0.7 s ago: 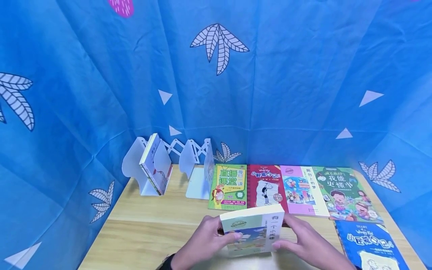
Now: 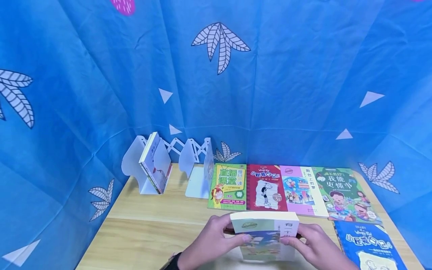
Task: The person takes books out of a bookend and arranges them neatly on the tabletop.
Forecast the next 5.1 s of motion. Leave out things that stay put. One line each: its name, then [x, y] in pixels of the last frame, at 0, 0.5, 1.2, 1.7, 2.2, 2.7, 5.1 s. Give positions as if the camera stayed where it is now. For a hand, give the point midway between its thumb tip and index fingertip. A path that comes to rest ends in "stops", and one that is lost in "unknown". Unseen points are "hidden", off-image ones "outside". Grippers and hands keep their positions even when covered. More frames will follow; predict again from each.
pale green and cream book: [265, 235] [291, 230] [309, 236] [311, 243] [313, 242] [316, 241] [318, 243]
dark red Sherlock Holmes book: hidden hidden [135, 159] [135, 159] [134, 159] [136, 161] [131, 171]
left hand: [246, 226] [213, 200] [158, 180] [140, 182] [137, 182] [129, 180] [120, 175]
right hand: [274, 233] [300, 227] [318, 237] [318, 250] unknown

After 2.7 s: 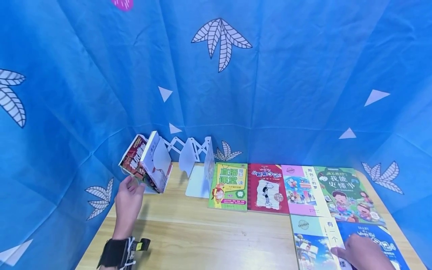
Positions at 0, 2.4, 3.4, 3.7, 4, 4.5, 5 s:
dark red Sherlock Holmes book: [135, 160] [130, 170] [114, 186] [133, 191] [156, 195] [188, 199] [218, 207]
left hand: [128, 180] [119, 174] [101, 192] [117, 195] [139, 197] [170, 199] [200, 207]
right hand: [336, 258] [336, 255] [328, 241] [315, 233] [300, 225] [280, 215] [259, 213]

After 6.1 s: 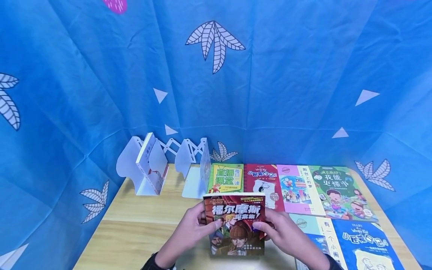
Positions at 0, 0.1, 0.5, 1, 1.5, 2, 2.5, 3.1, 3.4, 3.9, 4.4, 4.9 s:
dark red Sherlock Holmes book: [235, 224] [235, 224] [243, 225] [257, 236] [267, 240] [269, 242] stops
left hand: [217, 215] [215, 213] [197, 202] [183, 201] [176, 201] [171, 199] [167, 199] [167, 199] [163, 196] [141, 183] [140, 167] [143, 167]
right hand: [247, 223] [247, 221] [252, 220] [265, 234] [277, 246] [282, 249] [281, 252] [284, 249] [283, 249] [283, 242] [286, 238] [288, 240]

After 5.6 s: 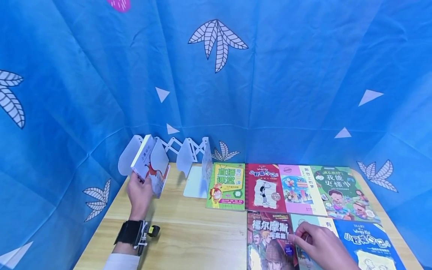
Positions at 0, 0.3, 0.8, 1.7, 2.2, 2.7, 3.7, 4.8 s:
white Bambi book with red deer: [149, 166] [142, 169] [130, 173] [162, 188] [196, 204] [218, 223] [217, 231] [221, 242]
left hand: [139, 172] [131, 178] [116, 186] [145, 202] [178, 211] [198, 224] [169, 199] [170, 206]
right hand: [286, 239] [286, 239] [283, 236] [267, 213] [248, 211] [232, 219] [226, 227] [238, 246]

